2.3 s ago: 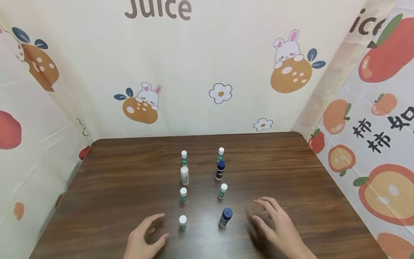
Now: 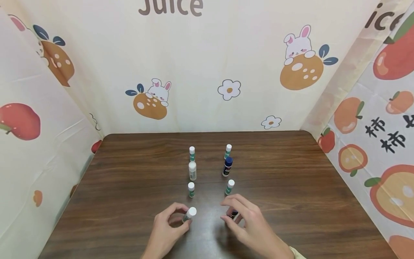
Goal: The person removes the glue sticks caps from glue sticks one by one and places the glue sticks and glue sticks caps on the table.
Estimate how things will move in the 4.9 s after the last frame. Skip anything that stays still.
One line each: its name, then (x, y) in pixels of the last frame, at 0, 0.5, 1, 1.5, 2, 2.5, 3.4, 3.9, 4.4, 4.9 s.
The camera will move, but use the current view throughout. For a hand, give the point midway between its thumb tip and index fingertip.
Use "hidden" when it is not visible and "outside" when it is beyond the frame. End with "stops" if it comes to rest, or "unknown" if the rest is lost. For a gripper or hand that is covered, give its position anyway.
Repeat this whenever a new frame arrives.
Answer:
green and white glue stick: (188, 217) (187, 217) (186, 217) (185, 218) (186, 219) (185, 219) (181, 212) (176, 206) (171, 199) (167, 192)
white glue stick cap: (192, 212) (194, 213) (196, 214) (197, 216) (198, 216) (200, 215) (212, 217) (223, 222) (231, 227) (240, 231)
left hand: (190, 219) (189, 220) (189, 221) (190, 222) (191, 222) (189, 222) (182, 215) (176, 209) (171, 202) (167, 195)
right hand: (221, 215) (210, 215) (198, 220) (194, 222) (196, 223) (198, 222) (209, 223) (218, 228) (227, 233) (238, 238)

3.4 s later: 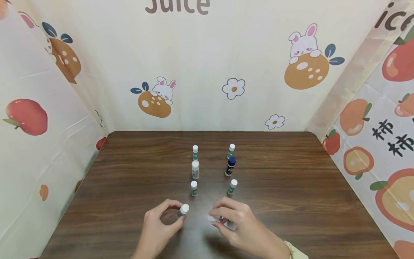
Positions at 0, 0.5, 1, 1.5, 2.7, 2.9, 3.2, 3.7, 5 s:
green and white glue stick: (182, 212) (178, 205) (173, 198) (169, 191) (164, 176) (164, 174) (163, 170) stops
white glue stick cap: (213, 218) (224, 223) (233, 229) (242, 233) (259, 229) (261, 231) (264, 235) (270, 237) (270, 240)
left hand: (184, 215) (177, 208) (173, 201) (169, 193) (162, 176) (162, 174) (161, 172) (161, 170) (160, 173)
right hand: (210, 224) (219, 229) (228, 235) (239, 239) (257, 234) (259, 238) (263, 241) (267, 242) (269, 234)

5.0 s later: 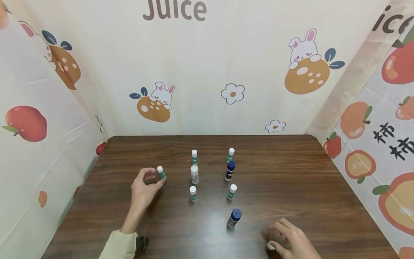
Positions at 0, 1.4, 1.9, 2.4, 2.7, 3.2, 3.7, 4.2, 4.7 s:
dark blue glue stick cap: (237, 214) (237, 214) (237, 214) (237, 214) (237, 214) (237, 214) (238, 214) (240, 214) (245, 218)
left hand: (158, 178) (186, 197) (200, 206) (213, 214) (220, 217) (231, 222) (237, 224) stops
right hand: (269, 240) (266, 235) (264, 232) (259, 227) (257, 224) (251, 221) (245, 218) (242, 219) (240, 222)

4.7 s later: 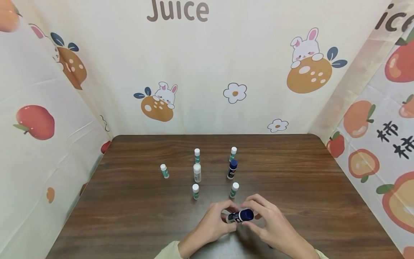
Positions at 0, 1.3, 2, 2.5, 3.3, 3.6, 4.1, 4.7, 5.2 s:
dark blue glue stick: (234, 217) (230, 217) (229, 217) (227, 217) (214, 215) (206, 213) (193, 209) (179, 199) (171, 192)
dark blue glue stick cap: (246, 215) (246, 214) (247, 216) (250, 212) (252, 213) (254, 213) (259, 214) (263, 216) (265, 219)
left hand: (239, 221) (234, 220) (234, 220) (229, 220) (215, 219) (207, 218) (194, 212) (179, 202) (172, 195)
right hand: (242, 219) (240, 220) (241, 222) (245, 219) (247, 219) (250, 220) (254, 220) (260, 222) (262, 224)

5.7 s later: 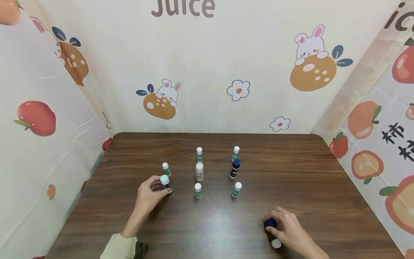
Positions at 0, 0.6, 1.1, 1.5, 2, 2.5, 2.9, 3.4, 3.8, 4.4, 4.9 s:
left hand: (167, 187) (164, 183) (163, 181) (160, 181) (159, 184) (175, 191) (183, 193) (189, 192) (194, 192) (199, 193) (199, 195)
right hand: (267, 227) (267, 229) (267, 229) (269, 228) (272, 222) (270, 219) (265, 217) (258, 214) (253, 213) (248, 209) (245, 206)

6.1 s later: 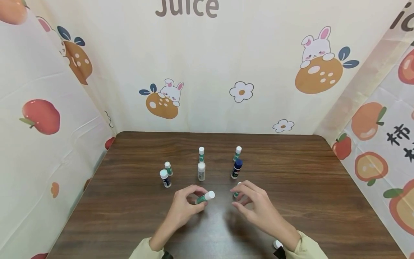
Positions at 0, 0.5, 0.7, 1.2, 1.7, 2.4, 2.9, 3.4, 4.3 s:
green and white glue stick: (202, 199) (203, 200) (203, 201) (203, 201) (203, 202) (203, 203) (202, 202) (200, 201) (183, 197)
white glue stick cap: (210, 195) (212, 197) (213, 197) (215, 199) (216, 200) (217, 200) (219, 200) (221, 201) (233, 204)
left hand: (206, 200) (208, 201) (209, 202) (210, 203) (211, 204) (209, 205) (207, 204) (203, 203) (184, 199)
right hand: (231, 201) (221, 200) (219, 202) (213, 203) (212, 205) (213, 205) (215, 204) (218, 206) (230, 209)

